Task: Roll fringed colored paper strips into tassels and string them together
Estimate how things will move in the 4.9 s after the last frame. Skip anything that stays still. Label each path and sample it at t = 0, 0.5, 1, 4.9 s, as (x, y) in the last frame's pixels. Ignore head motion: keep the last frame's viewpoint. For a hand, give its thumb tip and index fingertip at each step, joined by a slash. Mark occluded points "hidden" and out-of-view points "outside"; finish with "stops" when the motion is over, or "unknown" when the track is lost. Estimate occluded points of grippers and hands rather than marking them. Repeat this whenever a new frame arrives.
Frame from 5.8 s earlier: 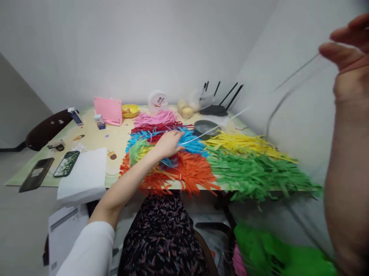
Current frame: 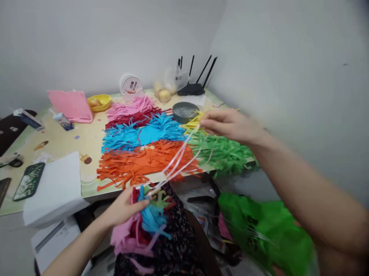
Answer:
bunch of multicolored paper tassels: (141, 224) (104, 223) (114, 223) hidden
thin white ribbon: (179, 159) (146, 162) (155, 163) (163, 147)
left hand: (152, 203)/(151, 200) (111, 195)/(109, 201) (122, 195)/(118, 207) unknown
right hand: (199, 122)/(209, 131) (196, 145)/(198, 149) (190, 162)/(193, 164) (296, 184)/(284, 182)

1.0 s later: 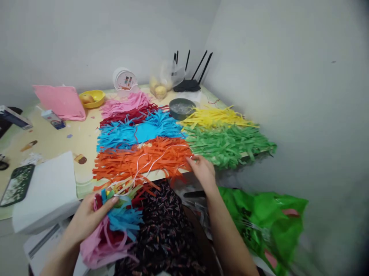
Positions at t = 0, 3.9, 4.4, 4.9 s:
bunch of multicolored paper tassels: (112, 226) hidden (150, 170) (49, 170)
thin white ribbon: (153, 161) (162, 145) (172, 144) (58, 124)
right hand: (188, 159)/(191, 161) (296, 178)/(283, 177) unknown

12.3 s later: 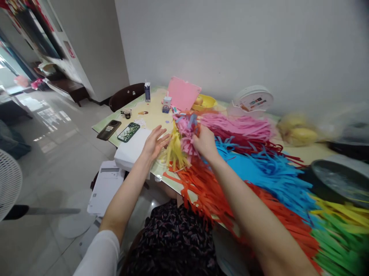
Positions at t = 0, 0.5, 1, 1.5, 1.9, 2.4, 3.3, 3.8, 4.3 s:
bunch of multicolored paper tassels: (184, 140) (177, 144) (183, 141) stops
white printed paper envelope: hidden hidden (110, 189) (76, 179) (144, 213) (195, 207) (201, 211) (206, 200) (198, 209)
left hand: (164, 130)/(163, 126) (105, 168)/(106, 166) (104, 200)/(96, 200) (56, 204)/(59, 198) (132, 231)/(145, 230) unknown
right hand: (194, 134)/(190, 124) (179, 141)/(185, 133) (159, 170)/(162, 152) (144, 203)/(141, 193) (157, 231)/(144, 206) (210, 207)/(202, 203) (212, 218)/(198, 208) (211, 197)/(212, 201) (223, 195)/(211, 197)

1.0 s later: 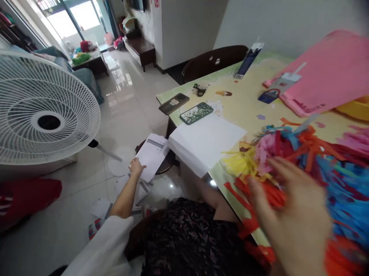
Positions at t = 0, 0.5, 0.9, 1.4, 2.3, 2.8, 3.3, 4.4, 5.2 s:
white printed paper envelope: (151, 156) (132, 137) (216, 228) (278, 255) (295, 272) (311, 263) (286, 263) (304, 224) (290, 266)
left hand: (144, 162)/(138, 158) (116, 150)/(118, 146) (201, 243)/(224, 259) unknown
right hand: (246, 180)/(265, 158) (195, 197)/(194, 185) (220, 251)/(214, 216) outside/(291, 256) outside/(272, 251) (326, 267)/(309, 262) outside/(315, 259) (334, 264)/(307, 250) outside

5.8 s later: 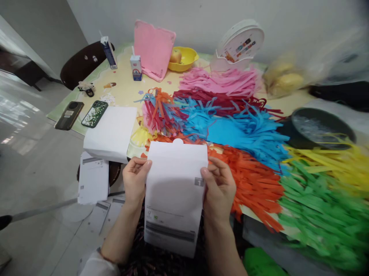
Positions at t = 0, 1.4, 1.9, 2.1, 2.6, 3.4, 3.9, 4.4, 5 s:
white printed paper envelope: (175, 195) (166, 218) (163, 227) (163, 227) (163, 221) (153, 185) (141, 195) (133, 191) (133, 205)
left hand: (152, 161)/(145, 166) (157, 174)/(165, 165) (162, 181)/(162, 178) (162, 181)/(163, 181) (156, 176)/(166, 169) (146, 152)/(146, 158) (157, 153)/(153, 162) (141, 163)/(141, 163) (142, 175)/(144, 176)
right hand: (202, 169)/(207, 161) (181, 181)/(173, 182) (175, 185)/(167, 188) (175, 184)/(167, 187) (175, 179)/(169, 180) (172, 164)/(165, 161) (157, 178)/(160, 160) (156, 177)/(157, 162) (158, 190)/(155, 172)

